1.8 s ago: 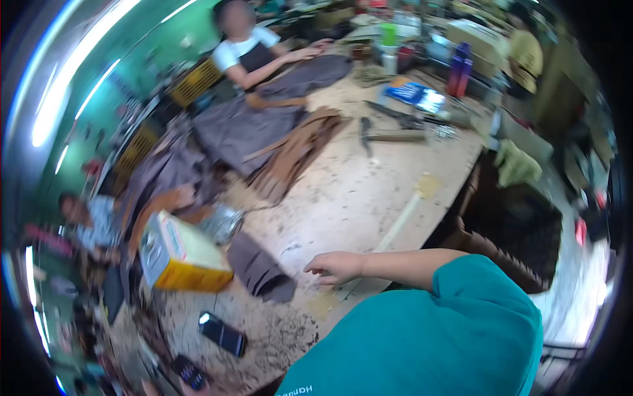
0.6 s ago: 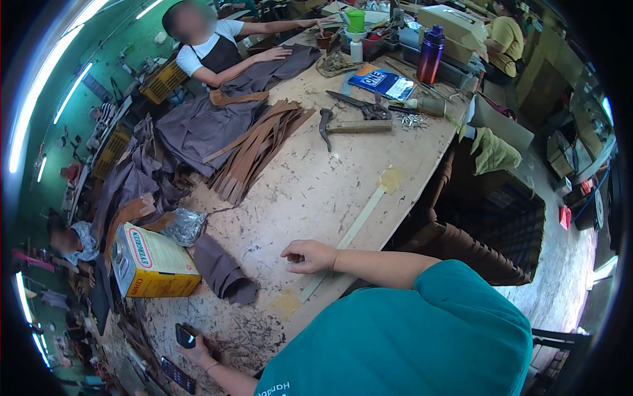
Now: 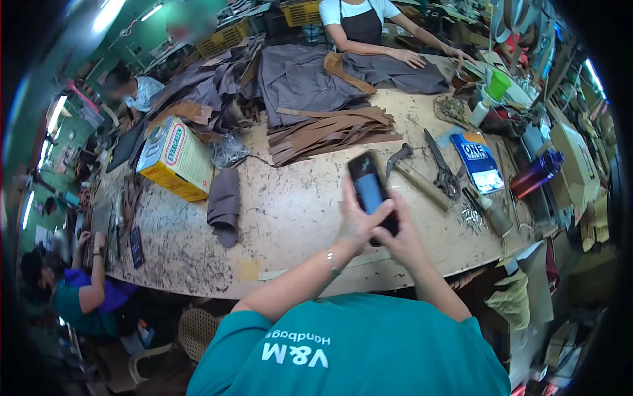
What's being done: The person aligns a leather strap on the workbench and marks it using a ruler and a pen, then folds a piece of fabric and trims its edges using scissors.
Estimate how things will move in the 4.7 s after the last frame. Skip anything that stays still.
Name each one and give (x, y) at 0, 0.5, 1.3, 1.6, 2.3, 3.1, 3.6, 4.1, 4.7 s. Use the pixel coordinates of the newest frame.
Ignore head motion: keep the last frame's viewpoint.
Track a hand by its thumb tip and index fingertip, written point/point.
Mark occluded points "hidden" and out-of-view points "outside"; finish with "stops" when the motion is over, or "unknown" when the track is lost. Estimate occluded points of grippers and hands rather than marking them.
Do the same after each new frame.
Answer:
black smartphone: (372, 193) (502, 146) (501, 154) stops
left hand: (388, 204)/(346, 177) (373, 239)/(371, 211) (336, 259)/(332, 238) stops
right hand: (374, 230)/(394, 190) (509, 149)/(507, 151) (510, 161)/(509, 158) (508, 175)/(504, 165) (510, 179)/(510, 166) (507, 191)/(507, 174) (507, 187)/(507, 169) (505, 189)/(507, 172) (510, 184)/(512, 167)

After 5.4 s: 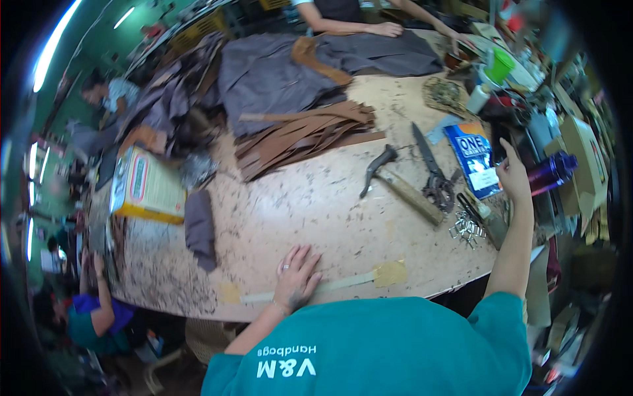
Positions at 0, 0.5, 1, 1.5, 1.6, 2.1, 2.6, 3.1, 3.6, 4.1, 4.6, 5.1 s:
pale green ruler strip: (318, 287) (318, 287) (318, 287) (318, 287) (316, 286) (310, 277) (301, 270) (305, 268) (304, 273) (301, 274) (300, 278) (301, 279)
piece of yellow tape: (230, 293) (230, 293) (230, 293) (233, 289) (233, 285) (231, 283) stops
left hand: (318, 275)/(315, 257) (300, 280)/(297, 267) (254, 312)/(246, 291) (237, 294)/(235, 287) (241, 294)/(239, 289) (248, 297)/(238, 294) (249, 294)/(243, 292) (246, 294)/(240, 291) (244, 292)/(238, 291) (248, 291)/(244, 287) (241, 289)/(240, 288) (247, 290)/(240, 288)
right hand: (500, 170)/(501, 140) (412, 196)/(409, 175) (365, 279)/(362, 263) (294, 299)/(293, 287) (293, 298)/(292, 288) (283, 282)/(279, 273) (281, 283)/(271, 268) (284, 280)/(277, 269) (279, 284)/(273, 274) (282, 283)/(275, 275) (283, 289)/(277, 284) (284, 288)/(278, 283)

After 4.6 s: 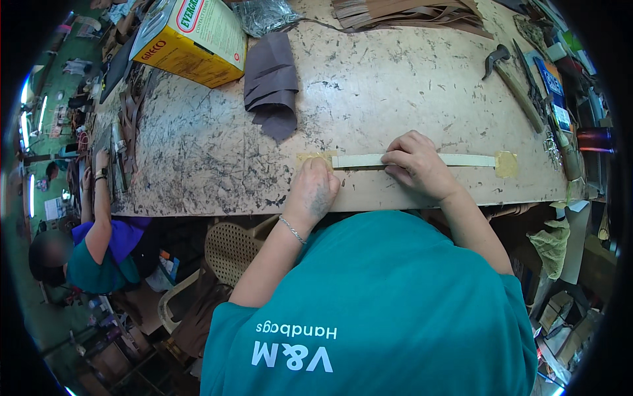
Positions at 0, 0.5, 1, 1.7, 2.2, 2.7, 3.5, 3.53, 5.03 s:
left hand: (327, 172)/(323, 171) (337, 172)/(325, 171) (327, 167)/(321, 168) (329, 172)/(322, 173) (343, 182)/(335, 176) (339, 197)/(334, 176) (343, 206)/(346, 168) (341, 209)/(346, 173) (374, 197)/(372, 165)
right hand: (393, 171)/(390, 162) (395, 169)/(392, 161) (394, 173)/(390, 166) (391, 169)/(388, 164) (384, 172)/(379, 162) (346, 185)/(344, 158) (365, 200)/(363, 183) (368, 198)/(367, 181) (462, 195)/(479, 163)

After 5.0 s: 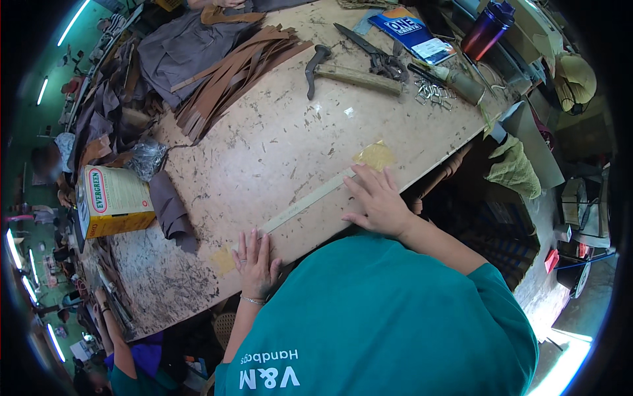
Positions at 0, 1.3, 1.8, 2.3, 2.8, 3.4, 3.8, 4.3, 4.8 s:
wooden-handled hammer: (349, 77) (359, 91) (401, 28) stops
left hand: (279, 258)/(264, 235) (214, 240)/(203, 224) (221, 242)/(210, 230) (214, 239)/(204, 230) (202, 229)/(175, 229) (192, 189)/(160, 185) (185, 208)/(173, 191) (210, 208)/(183, 179) (296, 204)/(300, 186)
right hand: (348, 214)/(348, 176) (372, 118)/(374, 92) (413, 40)/(411, 25) (379, 71)/(383, 58) (354, 93)/(344, 73) (304, 222)/(288, 205) (288, 237)/(275, 220) (314, 241)/(304, 226) (434, 211)/(432, 203)

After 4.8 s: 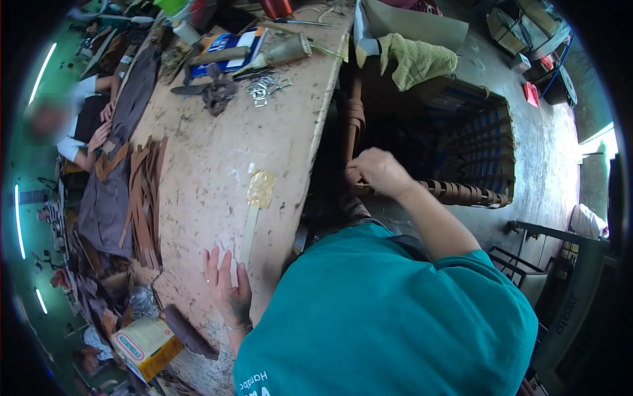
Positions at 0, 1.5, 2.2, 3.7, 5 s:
long brown leather strap: hidden (363, 119) (338, 89) (235, 266) (230, 264)
left hand: (238, 267)/(228, 254) (258, 245)/(251, 229) (344, 118)/(325, 79) (248, 292)/(231, 282) (252, 258)/(235, 247)
right hand: (362, 170)/(355, 165) (369, 126)/(369, 123) (371, 95)/(348, 81) (265, 210)/(252, 175) (266, 202)/(255, 170)

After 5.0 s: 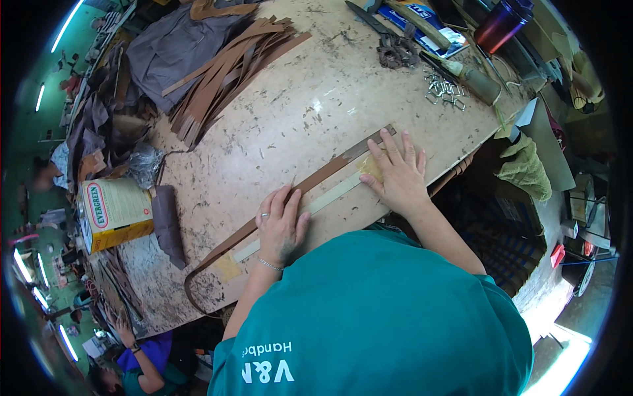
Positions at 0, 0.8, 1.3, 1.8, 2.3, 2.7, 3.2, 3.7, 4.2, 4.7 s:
left hand: (307, 213)/(298, 190) (343, 185)/(346, 164) (329, 183)/(344, 164) stops
right hand: (362, 176)/(374, 142) (368, 173)/(373, 142) (376, 176)/(378, 143) stops

